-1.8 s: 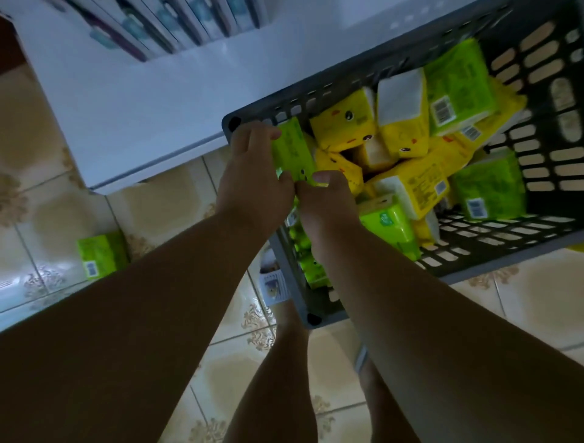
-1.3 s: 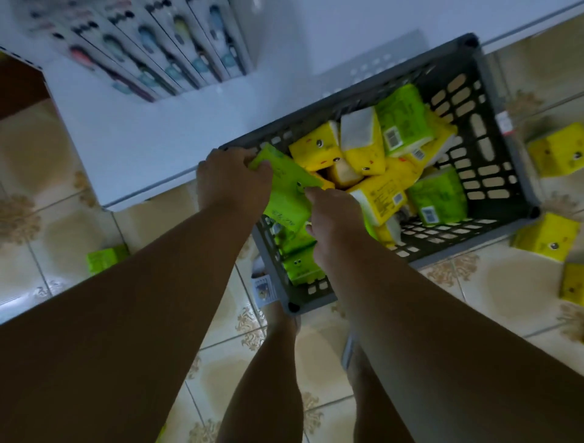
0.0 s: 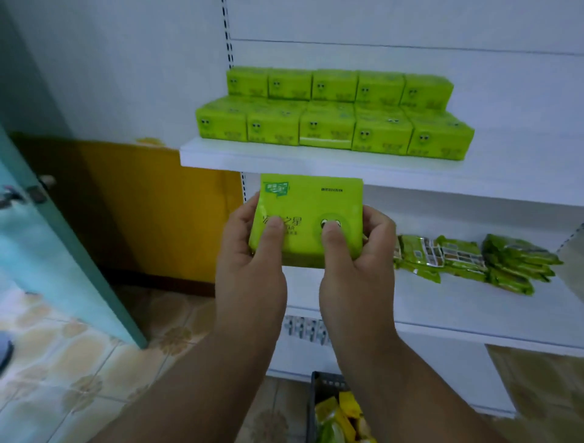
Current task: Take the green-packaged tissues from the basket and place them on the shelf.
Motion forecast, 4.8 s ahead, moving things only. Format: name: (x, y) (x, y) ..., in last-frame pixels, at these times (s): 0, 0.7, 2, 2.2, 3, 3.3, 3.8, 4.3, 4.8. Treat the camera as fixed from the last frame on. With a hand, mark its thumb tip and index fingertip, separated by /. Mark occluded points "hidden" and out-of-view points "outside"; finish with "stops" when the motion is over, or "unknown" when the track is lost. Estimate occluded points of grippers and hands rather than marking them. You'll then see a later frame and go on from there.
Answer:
green tissue pack: (308, 219) (219, 115) (239, 85) stops
left hand: (273, 221)/(267, 192) (206, 135)/(184, 97) (231, 89)/(226, 75) (231, 92)/(227, 75) (230, 83)/(231, 56) (325, 153)/(343, 127) (409, 363)/(423, 350) outside outside
right hand: (330, 223)/(350, 209) (208, 137)/(258, 92) (237, 87)/(258, 71) (238, 90)/(258, 75) (242, 82)/(244, 61) (342, 156)/(345, 134) (421, 369)/(425, 354) outside outside

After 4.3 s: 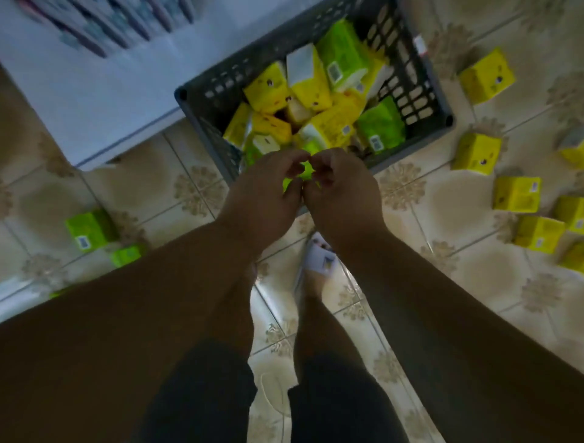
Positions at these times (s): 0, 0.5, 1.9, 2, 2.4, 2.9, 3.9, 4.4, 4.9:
left hand: (296, 179)/(305, 155) (292, 181)/(289, 168) unknown
right hand: (308, 182)/(308, 162) (296, 169)/(308, 152) unknown

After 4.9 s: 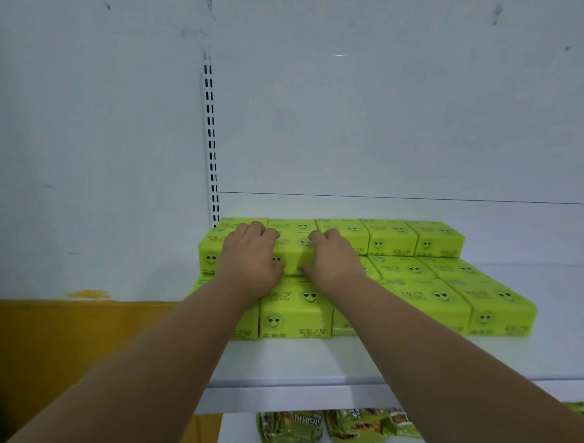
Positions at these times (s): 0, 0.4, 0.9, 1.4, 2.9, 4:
green tissue pack: (293, 249) (277, 244) stops
left hand: (284, 259)/(276, 231) (315, 263)/(325, 244) outside outside outside outside
right hand: (303, 262)/(312, 239) (340, 270)/(343, 241) outside outside outside outside

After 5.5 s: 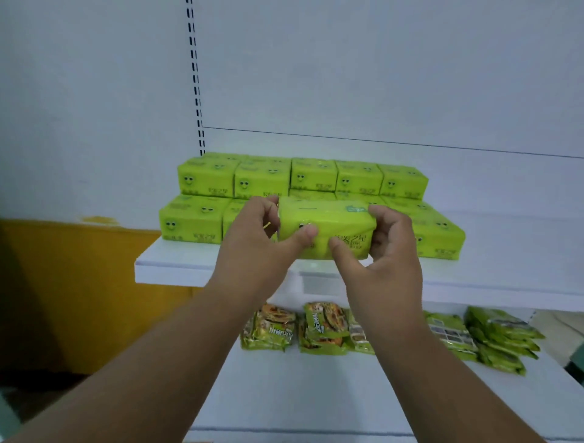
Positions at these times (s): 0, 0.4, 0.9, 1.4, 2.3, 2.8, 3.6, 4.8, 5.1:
green tissue pack: (326, 227) (318, 185) (314, 183) (320, 183) stops
left hand: (313, 229)/(279, 229) (311, 190)/(293, 171) (307, 184)/(303, 168) (323, 184)/(327, 170) outside outside outside outside outside
right hand: (331, 238)/(367, 207) (325, 188)/(336, 176) (323, 191)/(329, 176) (332, 191)/(335, 171) outside outside outside outside outside

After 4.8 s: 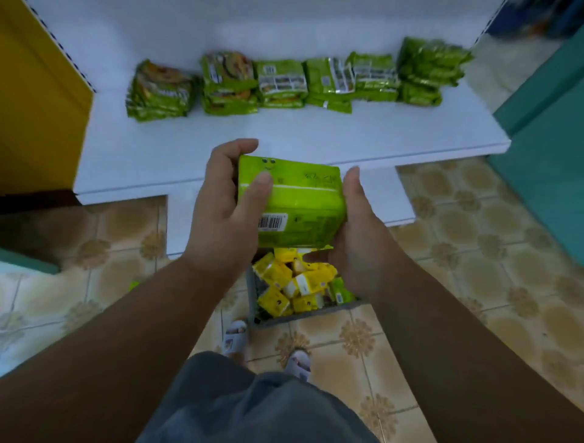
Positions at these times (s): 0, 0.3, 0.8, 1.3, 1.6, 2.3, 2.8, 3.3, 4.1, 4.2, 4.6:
green tissue pack: (291, 201) (234, 140) outside outside outside outside outside outside stops
left hand: (257, 174)/(257, 150) (126, 101)/(172, 73) unknown
right hand: (341, 169)/(299, 190) (273, 111)/(268, 107) outside unknown

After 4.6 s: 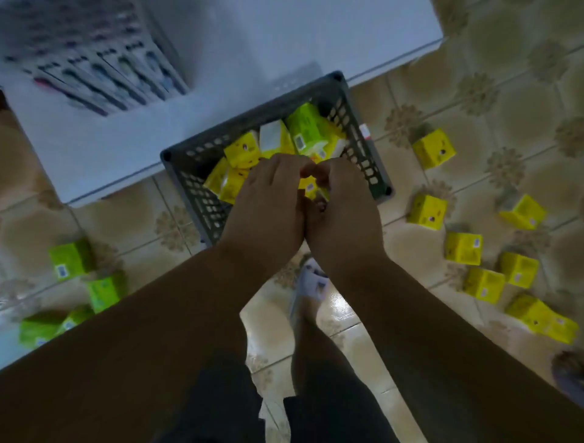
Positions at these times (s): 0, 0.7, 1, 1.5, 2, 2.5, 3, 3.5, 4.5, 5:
green tissue pack: (308, 129) (308, 129) (305, 125) (306, 111) hidden hidden hidden hidden hidden hidden
left hand: (292, 202)/(306, 176) (303, 158)/(304, 142) (300, 157)/(298, 144) (265, 90)/(295, 100) unknown
right hand: (306, 198)/(311, 173) (303, 148)/(314, 149) (295, 133)/(313, 141) (295, 153)/(350, 114) unknown

